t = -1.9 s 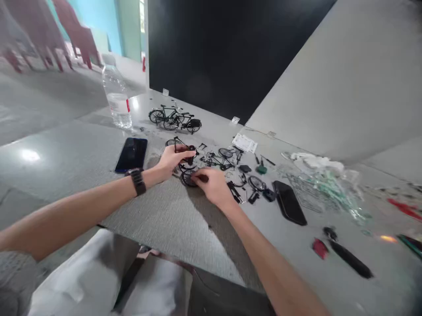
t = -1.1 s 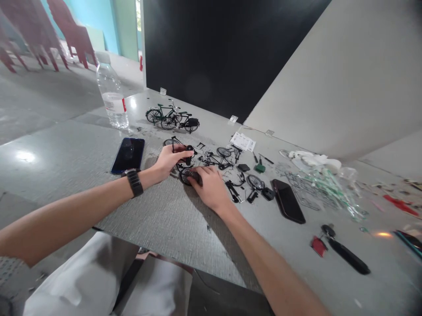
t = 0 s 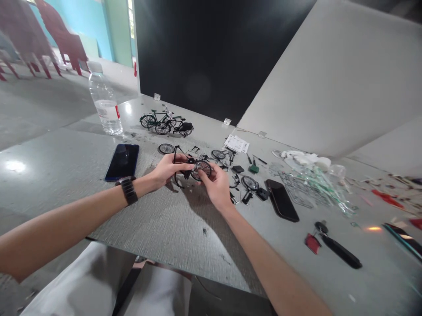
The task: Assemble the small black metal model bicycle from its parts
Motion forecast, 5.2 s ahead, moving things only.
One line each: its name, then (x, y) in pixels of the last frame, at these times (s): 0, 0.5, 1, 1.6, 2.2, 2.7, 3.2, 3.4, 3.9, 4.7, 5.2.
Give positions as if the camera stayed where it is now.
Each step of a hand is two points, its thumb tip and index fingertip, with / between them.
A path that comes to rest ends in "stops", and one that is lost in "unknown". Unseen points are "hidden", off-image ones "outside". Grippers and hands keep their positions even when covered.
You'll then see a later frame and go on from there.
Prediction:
black model bicycle frame: (184, 162) (185, 163) (186, 164) (186, 163) (185, 163) (185, 161) (185, 161) (185, 161) (187, 161) (185, 161) (175, 152)
black spoked model wheel: (201, 170) (197, 168) (199, 170) (204, 171) (192, 175) (190, 174) (189, 174) (187, 174) (191, 173) (190, 173) (185, 163)
left hand: (196, 166)/(191, 164) (197, 170)/(194, 168) (197, 171)/(194, 168) (198, 170)/(195, 166) (196, 168)/(191, 164) (195, 165)/(191, 162) (196, 164)/(193, 162) (196, 164)/(194, 161) (200, 168)/(199, 165) (200, 168)/(198, 169) (189, 154)/(186, 157)
right hand: (199, 168)/(201, 166) (199, 171)/(199, 159) (199, 172)/(201, 161) (203, 170)/(204, 162) (193, 175)/(199, 167) (192, 174)/(194, 165) (192, 174)/(196, 168) (194, 174)/(195, 169) (192, 174)/(198, 168) (196, 172)/(199, 165) (204, 171)/(201, 170)

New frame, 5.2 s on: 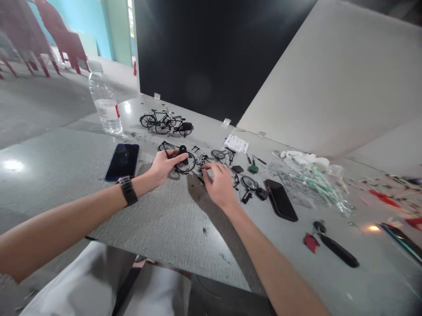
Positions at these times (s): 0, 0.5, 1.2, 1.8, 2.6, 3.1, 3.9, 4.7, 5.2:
black model bicycle frame: (175, 152) (171, 148) (171, 148) (169, 146) (160, 140) stops
black spoked model wheel: (185, 162) (182, 159) (183, 158) (181, 156) (173, 149) (175, 149) stops
left hand: (189, 154)/(186, 157) (186, 150)/(182, 153) (184, 151)/(182, 154) (182, 148)/(180, 150) (174, 139)/(172, 143) (176, 140)/(173, 145) stops
right hand: (204, 170)/(201, 170) (199, 174)/(198, 172) (195, 176)/(194, 177) (210, 171)/(206, 172) (185, 177)/(186, 165) (184, 178)/(186, 164) (183, 176)/(188, 164) (181, 179)/(181, 166) (180, 179)/(180, 167)

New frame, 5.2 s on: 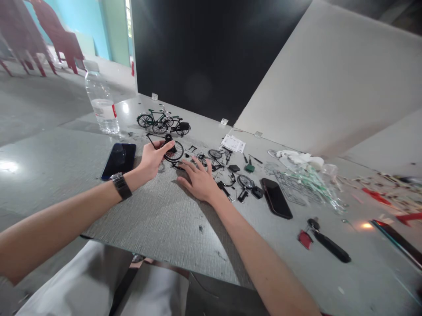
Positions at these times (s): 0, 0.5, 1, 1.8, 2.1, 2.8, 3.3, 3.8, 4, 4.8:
black model bicycle frame: (160, 140) (160, 139) (161, 140) (162, 141) (161, 141) (162, 142) (170, 148) (173, 152) stops
black spoked model wheel: (173, 151) (173, 150) (174, 151) (174, 152) (174, 152) (175, 154) (181, 160) stops
curved black model mudguard: (179, 168) (180, 168) (182, 169) (183, 170) (183, 171) (185, 175) stops
left hand: (175, 142)/(173, 145) (174, 141)/(172, 145) (175, 142)/(173, 145) (176, 142)/(174, 146) (176, 142)/(174, 145) (177, 144)/(173, 147) (184, 151)/(181, 155) (186, 153)/(180, 159) stops
right hand: (177, 178)/(178, 166) (179, 177)/(181, 168) (181, 175)/(182, 169) (188, 173)/(185, 172) (188, 172)/(185, 171) (204, 173)/(194, 165) (196, 168)/(189, 160) (183, 179)/(182, 176) (180, 180)/(177, 180) (179, 180)/(177, 180)

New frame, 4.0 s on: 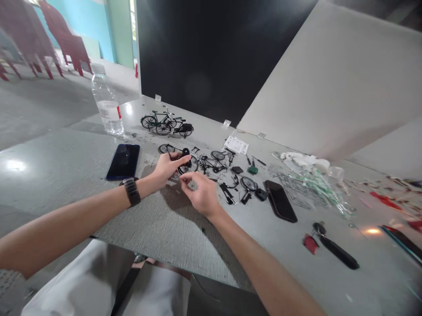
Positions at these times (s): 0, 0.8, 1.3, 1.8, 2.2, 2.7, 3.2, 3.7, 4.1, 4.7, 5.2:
right hand: (183, 181)/(180, 181) (182, 181)/(180, 181) (185, 177)/(181, 177) (186, 177)/(181, 177) (183, 180)/(178, 178) (182, 181)/(179, 181) (181, 181)/(179, 182) (181, 179)/(178, 175) (178, 184)/(170, 178) (227, 163)/(224, 165) (234, 169)/(235, 172)

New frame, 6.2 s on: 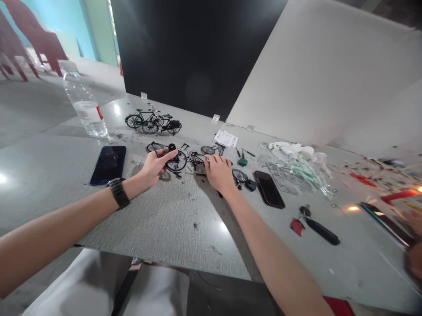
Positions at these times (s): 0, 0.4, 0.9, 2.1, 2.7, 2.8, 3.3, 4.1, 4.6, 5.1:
black model bicycle frame: (165, 151) (163, 150) (154, 144) (149, 141) (149, 142) (149, 141) (150, 143) (155, 143) (163, 146) (168, 151)
black spoked model wheel: (176, 161) (175, 160) (168, 155) (163, 151) (163, 152) (164, 152) (164, 152) (168, 154) (176, 156) (180, 160)
left hand: (178, 151)/(173, 155) (177, 150)/(173, 154) (169, 144)/(165, 148) (163, 141)/(160, 144) (163, 142)/(161, 145) (164, 142)/(161, 145) (164, 143)/(161, 145) (169, 143)/(165, 147) (175, 144)/(175, 151) (180, 149)/(180, 156)
right hand: (206, 160)/(204, 156) (186, 168)/(186, 161) (186, 172)/(186, 166) (194, 170)/(197, 165) (211, 163)/(207, 162) (211, 164)/(208, 165) (215, 163)/(213, 167) (214, 163)/(207, 157) (182, 167)/(183, 170) (175, 171)/(180, 173)

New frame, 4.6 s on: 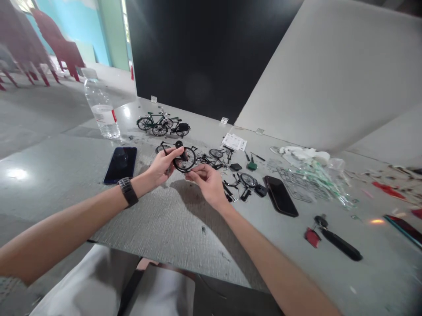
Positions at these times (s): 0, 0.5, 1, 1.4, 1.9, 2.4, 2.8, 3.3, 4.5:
right hand: (191, 170)/(192, 173) (184, 174)/(188, 176) (183, 175)/(186, 175) (181, 175)/(185, 173) (181, 176)/(193, 172) (182, 174)/(200, 168) (182, 174)/(198, 166) (182, 174)/(195, 169) (186, 172)/(195, 174)

